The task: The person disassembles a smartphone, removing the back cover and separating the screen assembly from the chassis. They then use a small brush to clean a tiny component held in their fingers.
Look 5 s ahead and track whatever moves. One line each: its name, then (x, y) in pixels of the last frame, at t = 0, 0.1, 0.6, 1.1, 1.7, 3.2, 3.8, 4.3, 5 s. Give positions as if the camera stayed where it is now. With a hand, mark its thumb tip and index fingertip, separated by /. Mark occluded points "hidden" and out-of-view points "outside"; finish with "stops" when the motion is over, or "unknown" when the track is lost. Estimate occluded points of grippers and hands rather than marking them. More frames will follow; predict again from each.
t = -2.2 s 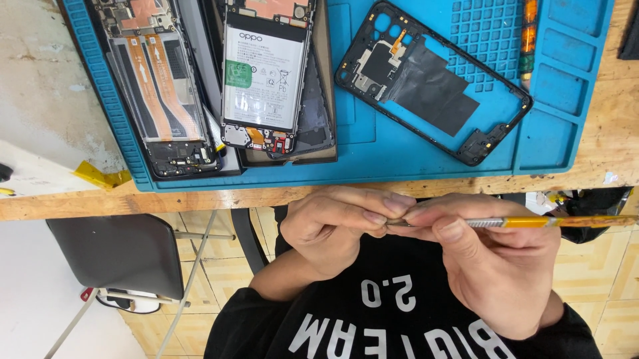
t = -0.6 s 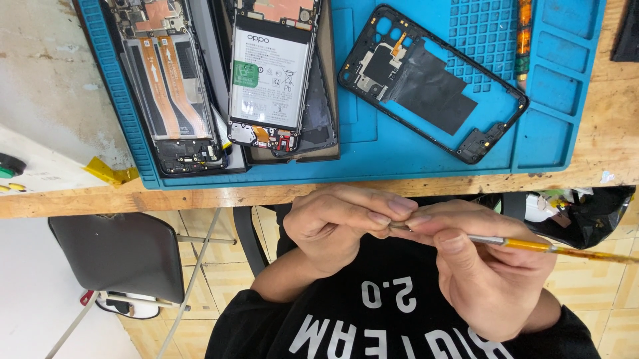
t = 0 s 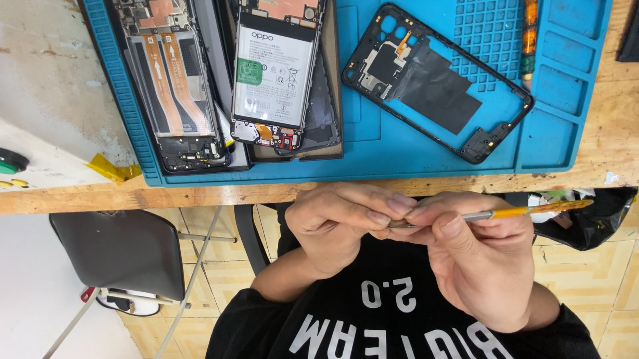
thin metal tool with yellow-taped handle: (502, 212) (504, 218) (513, 239) (496, 203) (555, 203) (538, 238) (504, 245) (500, 246) (495, 198)
tiny phone component: (392, 224) (392, 226) (393, 224) (390, 222) hidden (371, 210) stops
left hand: (381, 221)/(381, 223) (377, 223)/(379, 224) (371, 224)/(377, 225) (381, 226)/(376, 221) (393, 247)/(384, 236) (356, 209)/(361, 209) (358, 211)/(363, 207) (364, 205)/(361, 207) (362, 205)/(362, 208)
right hand: (448, 218)/(424, 214) (450, 223)/(427, 218) (449, 234)/(428, 227) (444, 213)/(423, 216) (491, 220)/(457, 248) (485, 232)/(442, 212) (443, 226)/(418, 207) (438, 221)/(412, 208) (442, 201)/(415, 203)

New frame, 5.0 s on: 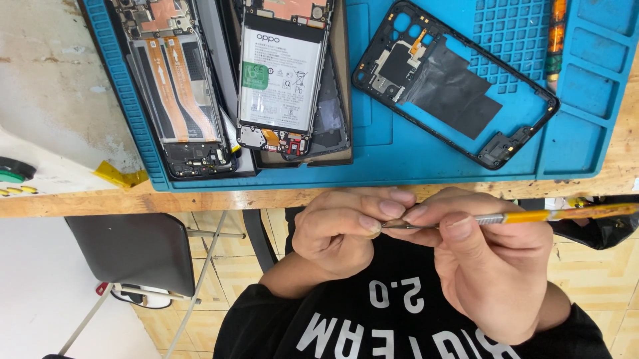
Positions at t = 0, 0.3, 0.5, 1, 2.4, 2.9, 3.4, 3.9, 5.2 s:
thin metal tool with yellow-taped handle: (516, 217) (507, 207) (503, 203) (512, 238) (513, 228) (493, 204) (493, 207) (507, 245) (516, 252)
left hand: (374, 221)/(374, 225) (369, 216)/(374, 222) (371, 216)/(374, 222) (363, 222)/(369, 225) (367, 220)/(369, 223) (367, 219)/(365, 224) (360, 226)/(362, 228) (360, 226)/(363, 225) (365, 219)/(368, 225)
right hand: (458, 219)/(429, 217) (454, 212)/(427, 214) (456, 214)/(461, 213) (459, 232)/(429, 223) (458, 224)/(421, 218) (449, 211)/(417, 208) (456, 216)/(418, 218) (456, 238)/(422, 227) (464, 239)/(424, 226)

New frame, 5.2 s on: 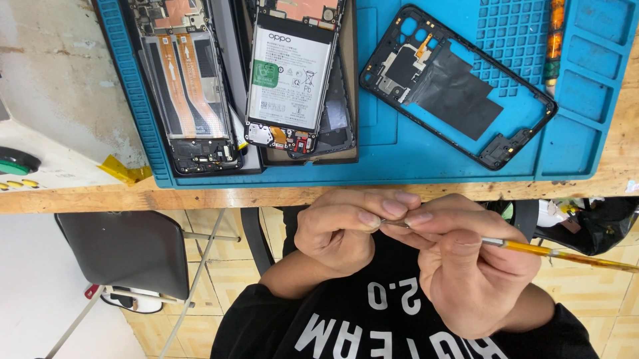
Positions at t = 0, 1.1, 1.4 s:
thin metal tool with yellow-taped handle: (515, 245) (498, 197) (492, 196)
right hand: (466, 233)/(426, 222) (450, 206)/(441, 207) (450, 205)/(426, 209)

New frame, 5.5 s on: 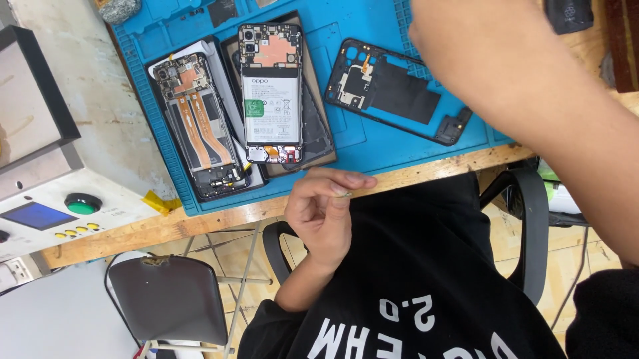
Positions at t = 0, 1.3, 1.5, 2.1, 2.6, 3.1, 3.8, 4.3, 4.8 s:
thin metal tool with yellow-taped handle: hidden (461, 171) (460, 177) (446, 159) stops
tiny phone component: (345, 194) (362, 194) stops
left hand: (341, 192)/(340, 195) (363, 190)/(352, 194) (364, 186)/(352, 193) (360, 193)/(351, 198) (357, 191)/(352, 196) stops
right hand: outside/(509, 17) (400, 188)/(411, 176) (398, 190)/(410, 177) (396, 184)/(408, 174) (400, 183)/(412, 172) (398, 183)/(409, 172) stops

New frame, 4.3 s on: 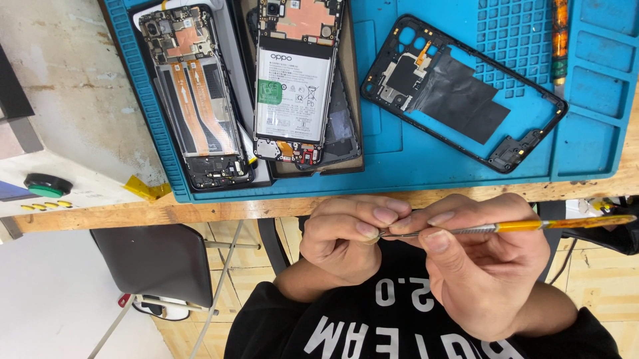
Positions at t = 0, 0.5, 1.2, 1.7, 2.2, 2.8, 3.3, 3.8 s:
thin metal tool with yellow-taped handle: (507, 226) (503, 221) (493, 210) (486, 224) (499, 281) (519, 293) (580, 316) (506, 340)
tiny phone component: (381, 234) (381, 236) (375, 242) (390, 232) (409, 251) (430, 260) (438, 261) (431, 252)
left hand: (371, 228)/(367, 230) (376, 227)/(366, 231) (366, 233)/(366, 232) (379, 228)/(379, 226) (409, 252)/(405, 235) (418, 259)/(423, 253) (338, 228)/(373, 232) (427, 247)/(424, 245)
right hand: (433, 233)/(448, 223) (429, 234)/(445, 221) (420, 235)/(409, 214) (398, 236)/(403, 220) (416, 250)/(418, 234) (436, 256)/(437, 246) (454, 258)/(453, 247) (444, 263)/(443, 244)

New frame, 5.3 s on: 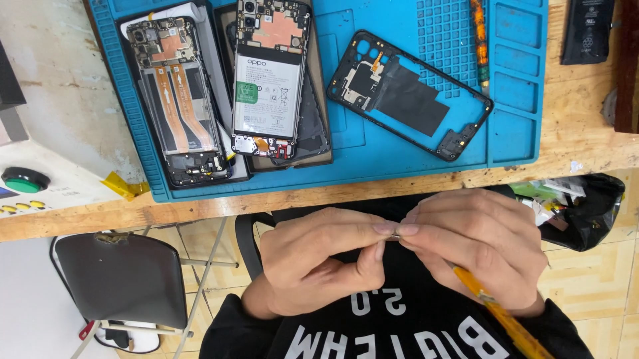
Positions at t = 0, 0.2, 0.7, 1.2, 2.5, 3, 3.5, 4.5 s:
thin metal tool with yellow-taped handle: (486, 297) (524, 287) (524, 280) (516, 274) (505, 263) (517, 260) (494, 259) (483, 262)
tiny phone component: (394, 236) (407, 245) (402, 251) (399, 250) (392, 249) (363, 225) (364, 237) (363, 238)
left hand: (386, 239)/(384, 232) (357, 230)/(359, 227) (389, 259)/(383, 237) (384, 259)/(387, 241) (385, 259)/(382, 237) (345, 221)/(349, 222) (361, 234)/(353, 231) (361, 237)/(352, 231)
right hand: (404, 236)/(407, 225) (415, 236)/(419, 232) (410, 243)/(412, 240) (406, 248)/(406, 242) (403, 247)/(400, 236) (447, 256)/(429, 234) (418, 254)/(410, 236) (395, 249)/(393, 237)

